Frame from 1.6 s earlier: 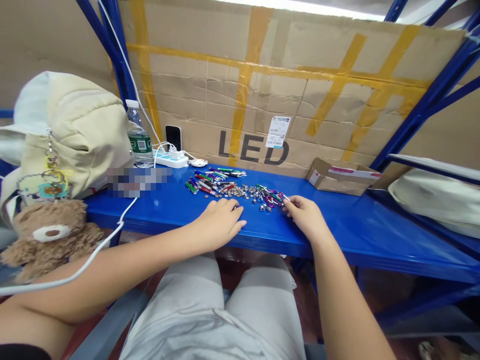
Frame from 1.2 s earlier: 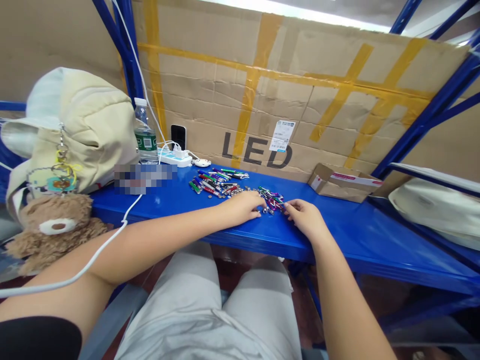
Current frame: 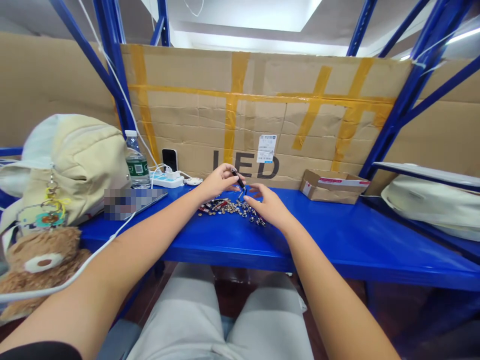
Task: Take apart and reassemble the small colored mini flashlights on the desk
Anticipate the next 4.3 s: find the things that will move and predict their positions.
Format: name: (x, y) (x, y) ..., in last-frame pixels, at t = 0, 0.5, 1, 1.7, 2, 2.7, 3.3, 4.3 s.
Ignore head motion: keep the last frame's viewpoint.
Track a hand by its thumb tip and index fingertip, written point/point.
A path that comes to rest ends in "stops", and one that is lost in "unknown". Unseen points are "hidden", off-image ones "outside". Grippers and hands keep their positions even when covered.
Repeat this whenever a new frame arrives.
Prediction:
black mini flashlight: (238, 176) (231, 188) (238, 186) (239, 187) (239, 187) (238, 191) (237, 192) (228, 191)
left hand: (240, 177)/(235, 172) (237, 193)/(238, 182) (238, 195)/(241, 189) (239, 189)/(243, 186) (237, 188)/(240, 188) (238, 191)/(238, 196) (238, 195)/(238, 196) (235, 195)/(236, 190)
right hand: (247, 197)/(249, 189) (238, 192)/(235, 197) (242, 185)/(242, 193) (240, 187)/(241, 196) (236, 193)/(237, 197) (239, 195)/(245, 194) (239, 193)/(242, 196) (255, 191)/(258, 195)

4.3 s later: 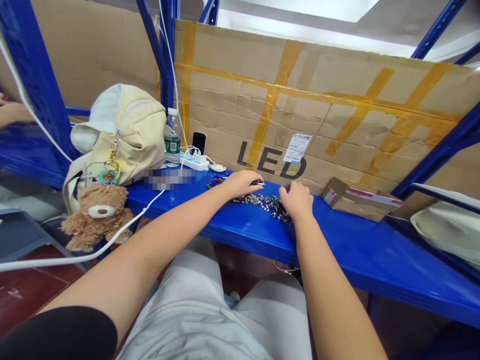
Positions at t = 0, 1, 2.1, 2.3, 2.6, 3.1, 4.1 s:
black mini flashlight: (256, 183) (247, 187) hidden hidden hidden hidden hidden
silver mini flashlight: hidden (254, 182) (260, 179) (268, 171) (261, 185) (267, 183) (267, 178)
left hand: (263, 187)/(264, 183) (248, 192)/(254, 191) (260, 179)/(257, 178) (262, 173)/(261, 173) (259, 188)/(261, 187) (265, 185)/(266, 184) (267, 180)/(272, 177)
right hand: (282, 188)/(284, 192) (264, 195)/(271, 204) (278, 181)/(278, 187) (274, 181)/(279, 176) (272, 184)/(268, 182) (273, 182)/(267, 187) (272, 176)/(270, 189)

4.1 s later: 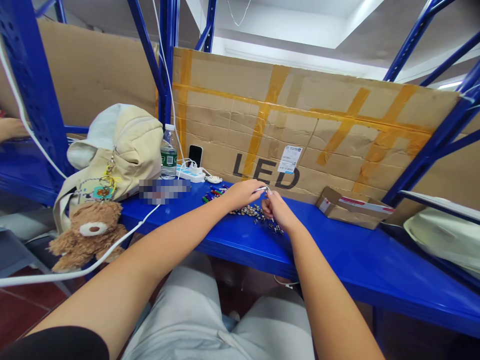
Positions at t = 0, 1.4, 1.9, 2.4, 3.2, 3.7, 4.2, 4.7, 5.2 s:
silver mini flashlight: (262, 189) (261, 196) (263, 197) (260, 196) (262, 200) (258, 200) (261, 199) (249, 201) (248, 193)
flashlight end cap with key ring: hidden (268, 194) (269, 195) (279, 192) (268, 194) hidden hidden hidden hidden
left hand: (263, 191)/(267, 188) (263, 199)/(261, 197) (264, 199)/(259, 196) (266, 198)/(263, 195) (268, 203)/(264, 202) (268, 197)/(258, 209) (266, 196)/(255, 206) (254, 201)/(242, 204) (251, 195)/(250, 194)

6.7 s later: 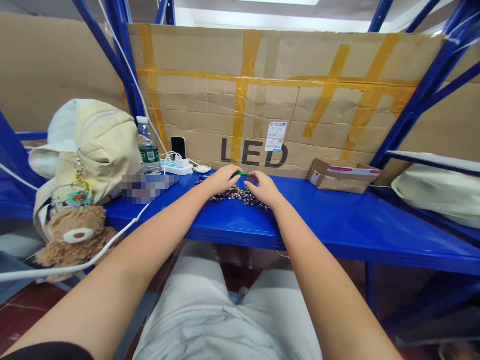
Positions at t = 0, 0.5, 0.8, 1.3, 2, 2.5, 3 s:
right hand: (245, 184)/(245, 177) (244, 181)/(252, 186) (245, 179)/(251, 178) (248, 182)/(250, 172) (251, 182)/(255, 185) (248, 183)/(253, 184) (246, 175)/(249, 182)

